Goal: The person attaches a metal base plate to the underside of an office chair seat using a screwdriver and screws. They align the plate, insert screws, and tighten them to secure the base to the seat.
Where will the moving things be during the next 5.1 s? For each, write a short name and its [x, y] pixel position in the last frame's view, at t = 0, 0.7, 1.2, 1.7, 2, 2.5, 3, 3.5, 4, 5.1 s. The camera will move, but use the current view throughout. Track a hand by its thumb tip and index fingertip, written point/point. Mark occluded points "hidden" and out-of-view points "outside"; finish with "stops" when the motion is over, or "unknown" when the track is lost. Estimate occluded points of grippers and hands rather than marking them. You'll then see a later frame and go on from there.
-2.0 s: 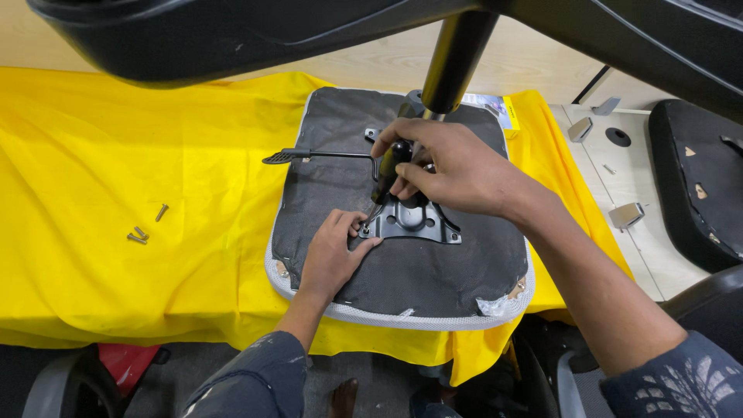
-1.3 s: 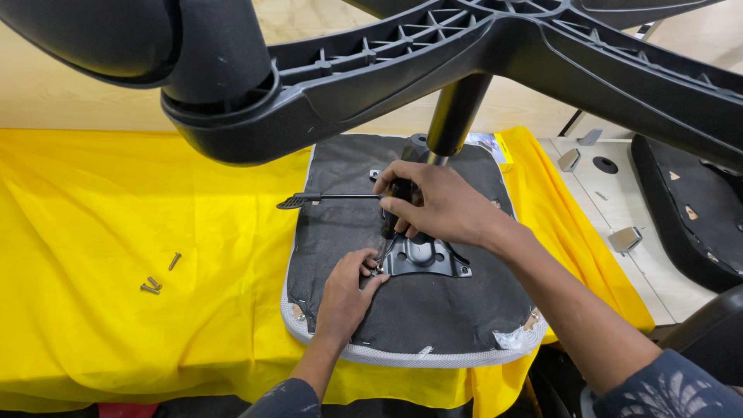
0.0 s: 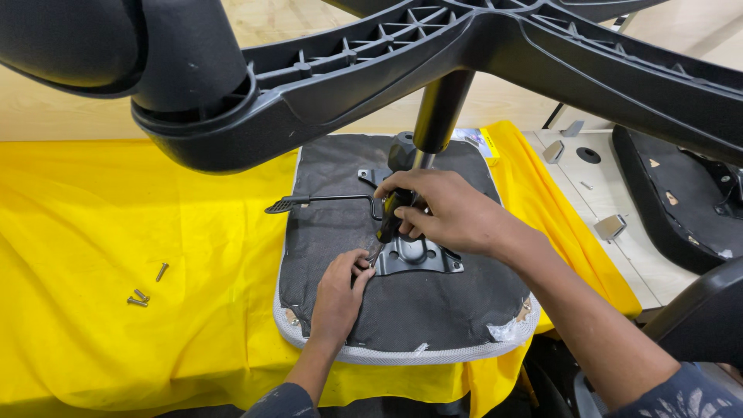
right hand: [397, 213]/[383, 196] [375, 220]/[390, 197] [392, 238]/[373, 210] [387, 235]/[373, 207] [384, 219]/[414, 199] [384, 217]/[387, 200] [399, 217]/[381, 199] [386, 211]/[372, 183] [389, 215]/[377, 190] [398, 210]/[389, 185]

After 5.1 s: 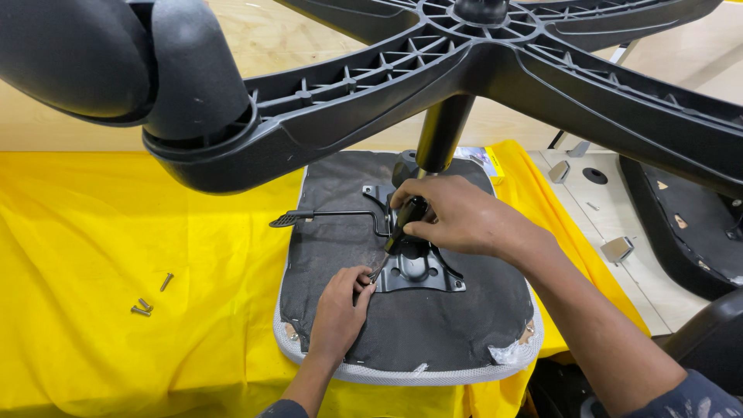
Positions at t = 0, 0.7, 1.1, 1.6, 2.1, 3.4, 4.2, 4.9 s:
black and yellow screwdriver: [397, 235] [400, 247] [396, 250] [375, 254] [367, 253] [385, 250] stops
left hand: [372, 289]/[368, 272] [373, 290]/[368, 272] [372, 291]/[367, 273] [377, 299]/[370, 280] [390, 303]/[374, 279] [379, 291]/[372, 279] [382, 298]/[372, 285] [378, 299]/[367, 283]
right hand: [401, 228]/[392, 203] [406, 228]/[417, 213] [407, 248]/[392, 219] [365, 253]/[366, 236] [352, 252]/[349, 212] [388, 251]/[386, 230] [380, 271]/[378, 223] [396, 250]/[375, 230]

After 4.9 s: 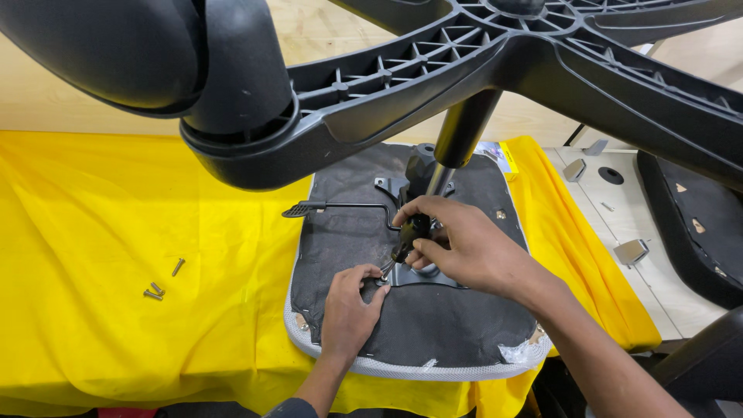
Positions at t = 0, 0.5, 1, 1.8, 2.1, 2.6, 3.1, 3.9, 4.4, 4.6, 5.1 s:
right hand: [411, 241]/[391, 221] [411, 233]/[397, 210] [428, 235]/[416, 212] [400, 226]/[417, 205] [407, 225]/[413, 210] [406, 233]/[409, 212] [414, 223]/[404, 207] [394, 230]/[399, 199] [398, 233]/[396, 197] [408, 246]/[393, 219] [407, 245]/[394, 222]

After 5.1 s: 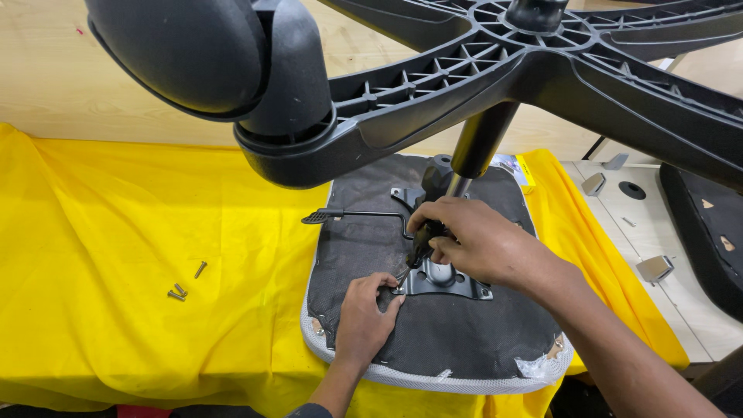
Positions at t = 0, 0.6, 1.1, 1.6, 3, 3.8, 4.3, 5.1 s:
right hand: [427, 251]/[414, 229] [418, 240]/[422, 222] [424, 245]/[421, 218] [429, 234]/[432, 216] [429, 241]/[424, 215] [412, 237]/[422, 208] [404, 232]/[423, 204] [425, 240]/[437, 222]

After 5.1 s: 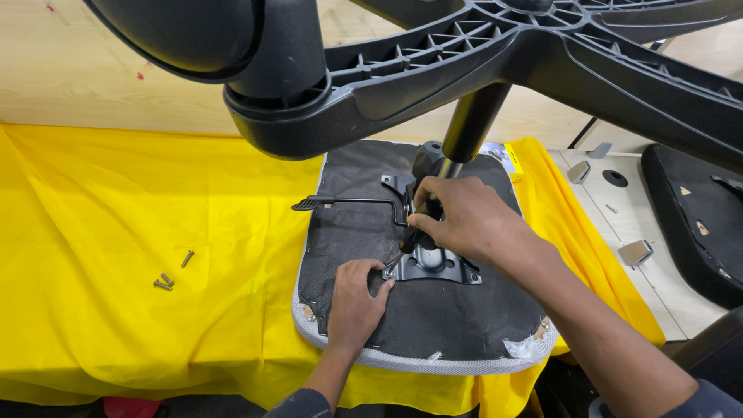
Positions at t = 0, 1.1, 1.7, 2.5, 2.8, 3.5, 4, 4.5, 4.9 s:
black and yellow screwdriver: [413, 235] [410, 234] [411, 232] [406, 231] [411, 231] [401, 227] [393, 231] stops
right hand: [416, 225]/[427, 209] [409, 238]/[414, 214] [419, 224]/[415, 211] [398, 218]/[424, 210] [399, 228]/[409, 199] [386, 208]/[417, 200] [396, 222]/[388, 198] [377, 210]/[417, 216] [408, 220]/[392, 200]

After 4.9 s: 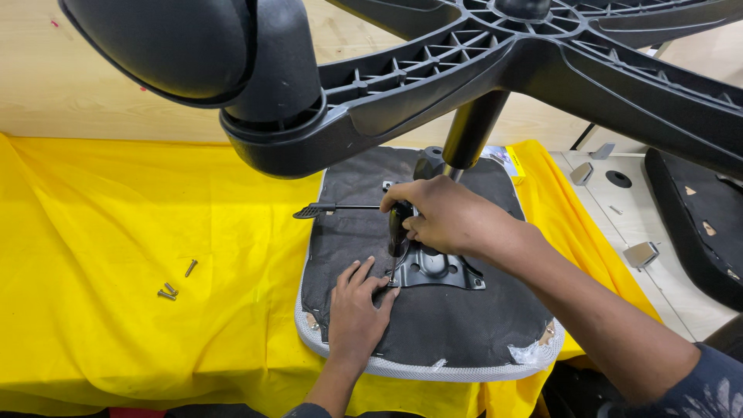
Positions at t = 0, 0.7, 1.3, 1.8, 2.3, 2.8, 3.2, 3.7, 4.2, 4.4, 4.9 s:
right hand: [412, 230]/[395, 209] [392, 217]/[408, 213] [408, 233]/[404, 217] [392, 223]/[426, 223] [398, 233]/[402, 224] [385, 222]/[425, 210] [402, 233]/[397, 211] [398, 225]/[409, 199] [405, 231]/[401, 203] [386, 238]/[416, 215] [407, 222]/[393, 200]

